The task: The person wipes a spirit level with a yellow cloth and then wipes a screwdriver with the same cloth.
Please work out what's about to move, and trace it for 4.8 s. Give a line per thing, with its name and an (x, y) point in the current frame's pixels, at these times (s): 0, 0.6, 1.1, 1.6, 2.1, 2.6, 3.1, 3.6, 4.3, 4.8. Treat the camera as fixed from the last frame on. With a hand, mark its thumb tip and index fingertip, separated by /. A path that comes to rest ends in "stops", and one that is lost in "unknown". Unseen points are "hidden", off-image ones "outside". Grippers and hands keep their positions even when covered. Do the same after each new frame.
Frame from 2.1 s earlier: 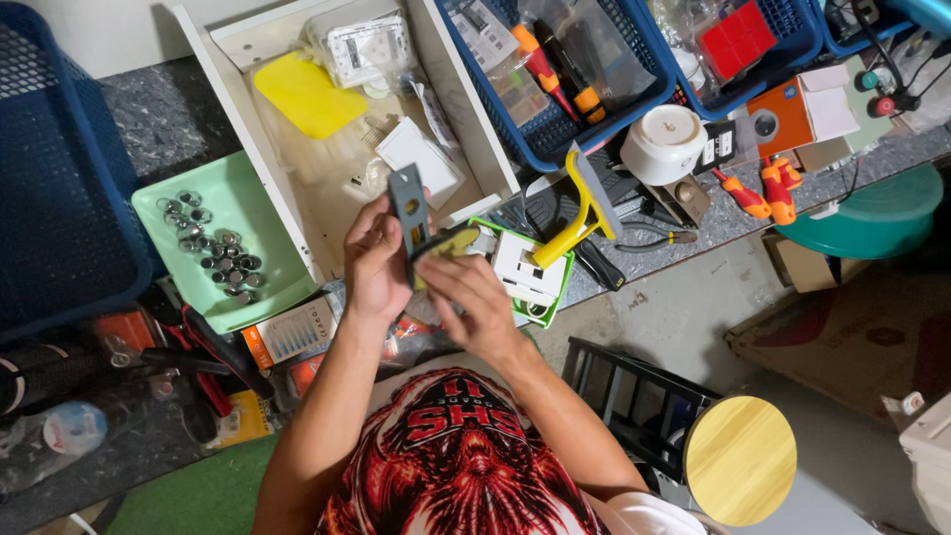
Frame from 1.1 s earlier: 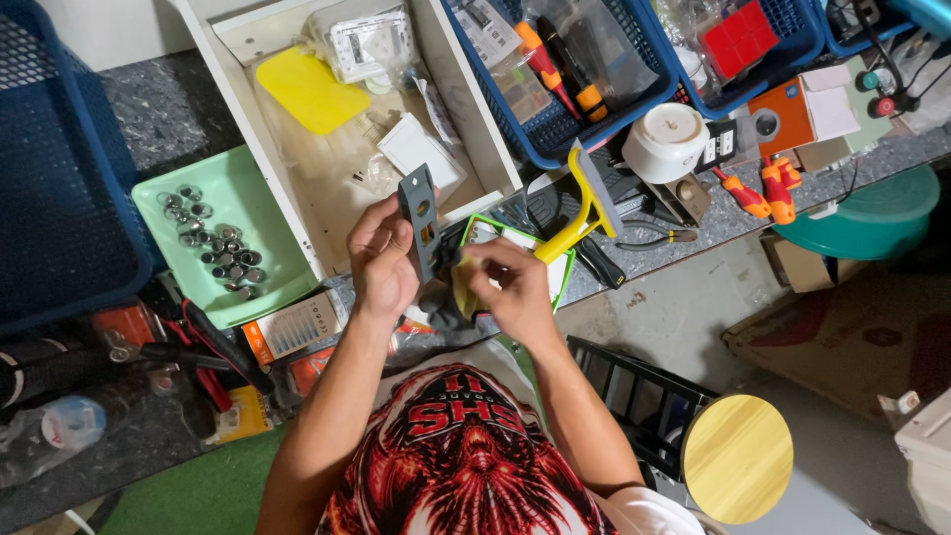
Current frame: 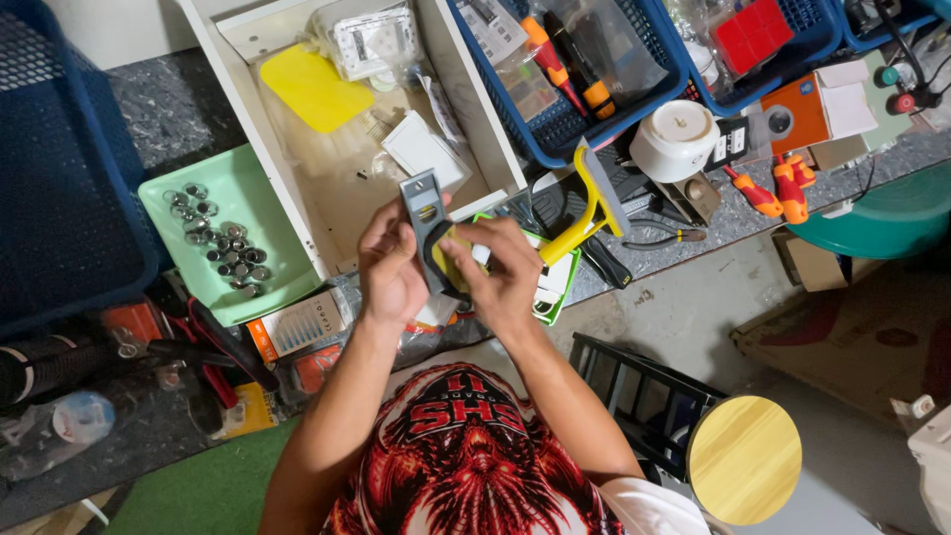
gray spirit level: (429, 230) (411, 215) (401, 208) (400, 206) (394, 209) (391, 209) (387, 211) (396, 211) (415, 219) (421, 229)
yellow and gray cloth: (447, 259) (437, 241) (452, 253) (455, 251) (450, 259) (457, 253) (455, 271) (457, 258) (426, 270) (452, 264)
left hand: (406, 229)/(414, 193) (386, 215)/(390, 179) (373, 208)/(371, 169) (369, 207)/(370, 168) (361, 208)/(360, 172) (358, 206)/(359, 173) (352, 208)/(351, 173) (361, 208)/(369, 175) (386, 220)/(391, 186) (398, 230)/(399, 199)
right hand: (445, 246)/(456, 228) (417, 274)/(420, 261) (444, 284)/(434, 272) (427, 292)/(424, 271) (451, 282)/(448, 265) (432, 292)/(423, 271) (462, 286)/(455, 275) (432, 294)/(424, 272) (431, 280)/(431, 259) (450, 252)/(456, 242)

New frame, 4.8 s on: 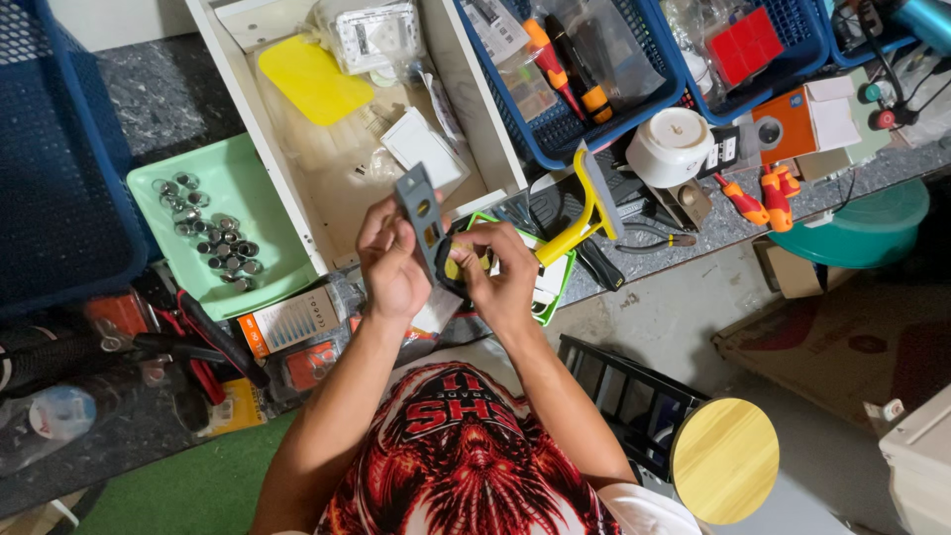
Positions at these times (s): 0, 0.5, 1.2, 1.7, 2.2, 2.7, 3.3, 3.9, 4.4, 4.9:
gray spirit level: (426, 226) (430, 228) (404, 214) (406, 212) (406, 207) (402, 208) (400, 209) (403, 213) (399, 210) (396, 213)
yellow and gray cloth: (455, 263) (449, 267) (435, 287) (439, 263) (444, 249) (451, 254) (457, 293) (447, 275) (452, 266) (462, 281)
left hand: (403, 227)/(405, 195) (405, 228)/(412, 195) (375, 212)/(382, 180) (374, 214)/(374, 173) (385, 215)/(372, 181) (373, 212)/(365, 176) (367, 206)/(361, 173) (375, 217)/(364, 183) (367, 209)/(366, 176) (362, 210)/(360, 175)
right hand: (453, 251)/(461, 241) (440, 260)/(456, 238) (430, 278)/(446, 260) (445, 277)/(445, 255) (447, 267)/(446, 246) (455, 273)/(457, 261) (478, 286)/(466, 275) (449, 288)/(448, 262) (446, 292)/(438, 275) (489, 286)/(478, 273)

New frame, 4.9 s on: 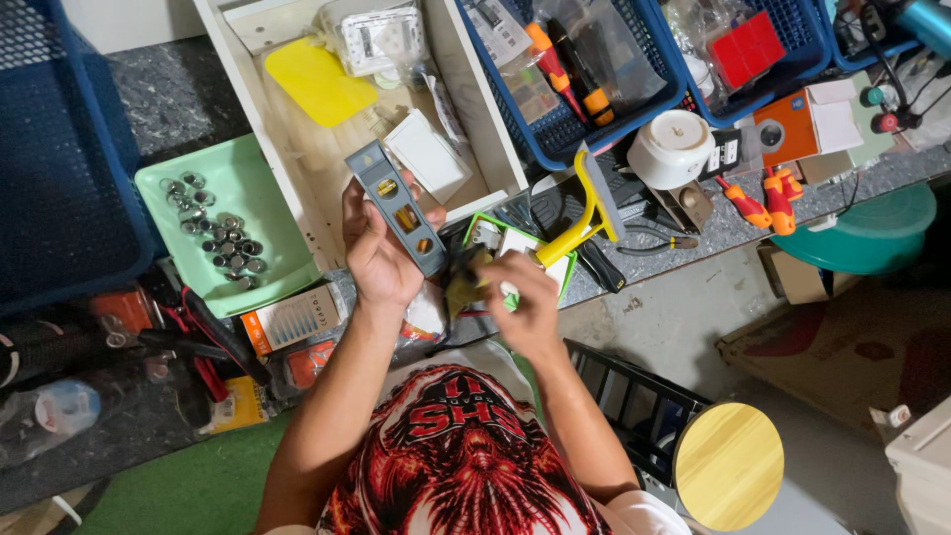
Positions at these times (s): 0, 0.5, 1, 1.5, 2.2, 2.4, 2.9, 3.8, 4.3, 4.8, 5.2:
gray spirit level: (400, 211) (414, 214) (412, 216) (425, 262) (402, 321) (392, 334) (217, 334) (301, 200) (273, 230) hidden hidden
yellow and gray cloth: (465, 279) (448, 273) (463, 283) (482, 275) (439, 300) (439, 295) (468, 298) (431, 340) (459, 329) (579, 280) (669, 236)
left hand: (367, 207)/(365, 172) (386, 211)/(387, 176) (380, 214)/(374, 180) (394, 252)/(392, 215) (435, 310)/(421, 283) (410, 336)/(404, 298) (265, 324)/(220, 283) (324, 225)/(303, 191) (453, 357)/(430, 291) (577, 275)/(583, 258) (675, 244)/(671, 225)
right hand: (492, 285)/(481, 271) (451, 294)/(443, 279) (487, 284)/(480, 269) (499, 254)/(509, 236) (437, 288)/(439, 276) (439, 263)/(440, 256) (533, 291)/(538, 264) (477, 325)/(479, 319) (523, 316)/(510, 304) (588, 286)/(599, 251) (666, 236)/(669, 208)

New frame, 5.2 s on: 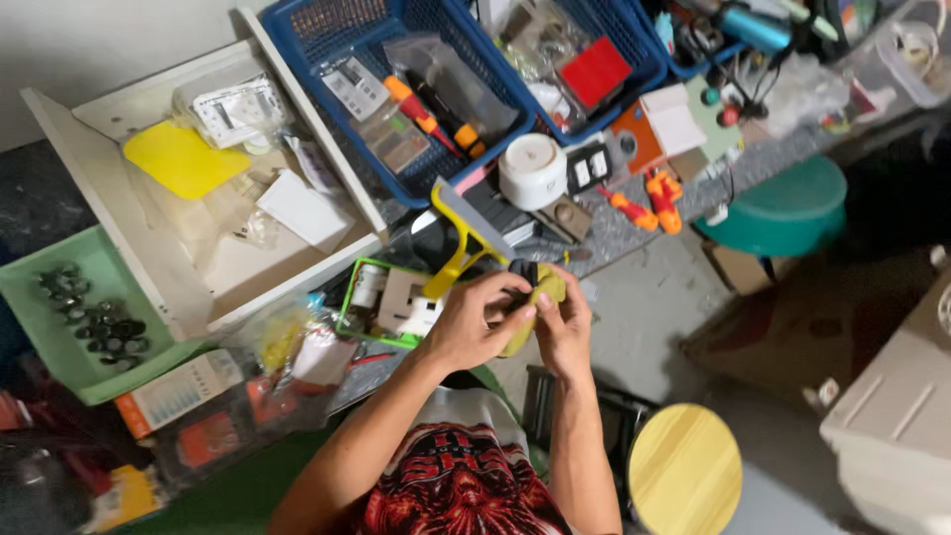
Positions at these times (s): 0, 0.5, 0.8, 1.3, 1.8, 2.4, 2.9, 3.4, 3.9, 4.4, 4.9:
yellow and gray cloth: (535, 297) (575, 276) (575, 276) (587, 287) (592, 270) (526, 300) (532, 304) (577, 288) (576, 294) (555, 307) (549, 312)
red and orange screwdriver: (421, 114) (421, 114) (421, 114) (493, 127) (541, 171) (509, 307) (503, 327) (494, 324) (510, 341) (538, 350) (521, 378)
left hand: (527, 307)/(525, 289) (496, 169)/(504, 154) (473, 172)/(487, 161) (487, 154)/(491, 150) (501, 170)/(505, 156) (506, 300)/(498, 306) (490, 306)/(481, 311) (476, 317)/(463, 323) (494, 340)/(475, 332) (514, 340)/(510, 330) (508, 349)/(500, 339)
right hand: (541, 295)/(545, 268) (590, 265)/(594, 236) (602, 274)/(587, 240) (613, 285)/(605, 254) (609, 273)/(599, 237) (533, 277)/(530, 276) (506, 308)/(518, 269) (571, 290)/(567, 273) (569, 293)/(575, 284) (557, 293)/(556, 294) (542, 303)/(546, 294)

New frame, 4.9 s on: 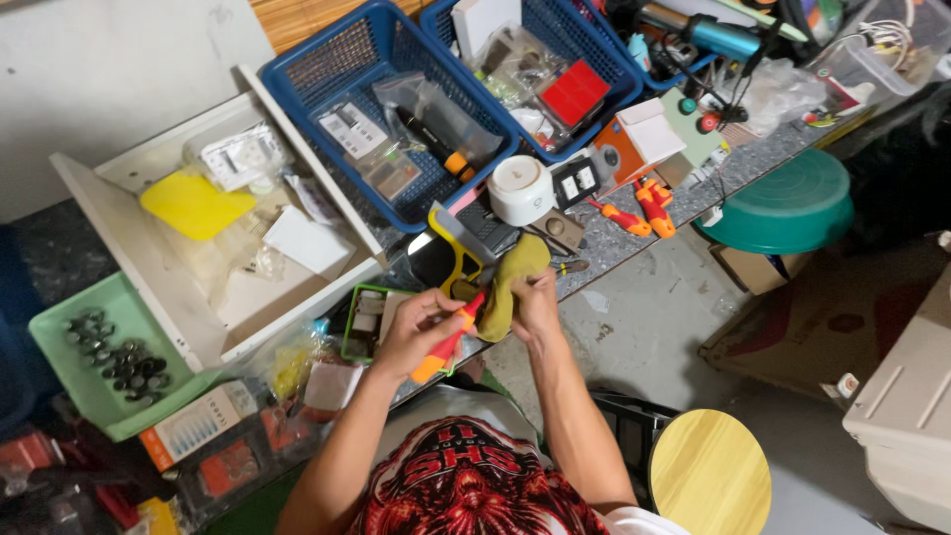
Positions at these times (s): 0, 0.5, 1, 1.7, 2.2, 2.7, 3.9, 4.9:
yellow and gray cloth: (511, 282) (492, 283) (508, 320) (491, 278) (494, 288) (493, 285) (485, 288) (436, 273)
red and orange screwdriver: (453, 336) (449, 311) (463, 344) (447, 301) (455, 307) (455, 331) (379, 310) (383, 292)
left hand: (466, 322)/(460, 315) (464, 316)/(440, 302) (457, 324)/(459, 311) (464, 303)/(442, 289) (458, 304)/(456, 301) (457, 308)/(464, 312) (380, 327)/(357, 317) (397, 296)/(387, 269)
right hand: (503, 275)/(503, 265) (482, 297)/(489, 275) (502, 327)/(492, 314) (472, 278)/(474, 273) (478, 291)/(481, 280) (474, 291)/(479, 279) (497, 257)/(498, 257) (409, 273)/(418, 265)

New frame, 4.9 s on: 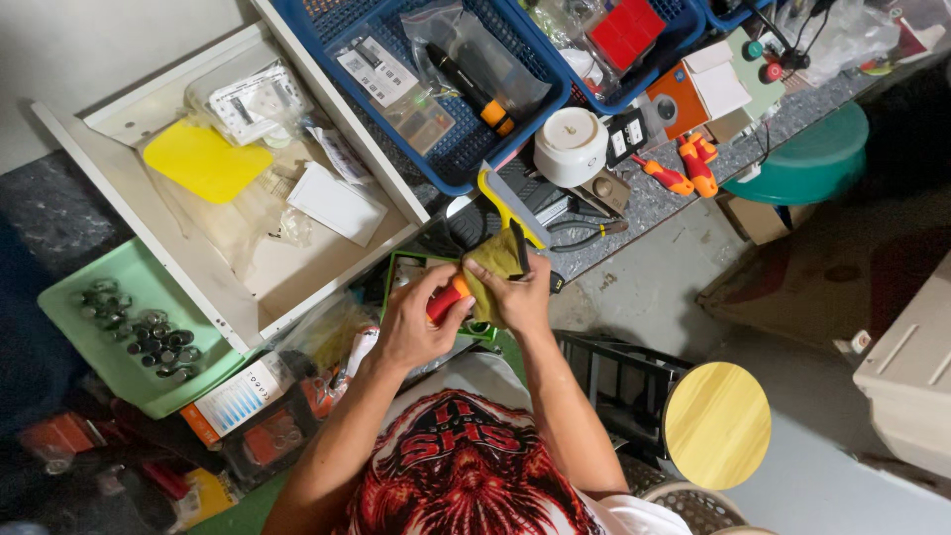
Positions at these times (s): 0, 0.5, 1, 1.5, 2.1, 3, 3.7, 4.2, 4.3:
yellow and gray cloth: (498, 267) (510, 256) (515, 258) (570, 245) (596, 257) (544, 266) (537, 268) (578, 252) (573, 255)
red and orange screwdriver: (453, 293) (463, 287) (476, 287) (494, 298) (488, 294) (494, 280) (486, 296) stops
left hand: (469, 298)/(456, 268) (475, 291)/(470, 263) (494, 298)/(480, 269) (504, 311)/(498, 283) (498, 308)/(501, 281) (498, 290)/(502, 263) (496, 304)/(499, 280) stops
right hand: (470, 267)/(479, 258) (490, 259)/(498, 250) (482, 271)/(492, 256) (591, 238)/(579, 226) (605, 239)/(604, 235) (534, 265)/(534, 256) (511, 265)/(529, 244) (599, 266)/(585, 236) (575, 269)/(571, 240)

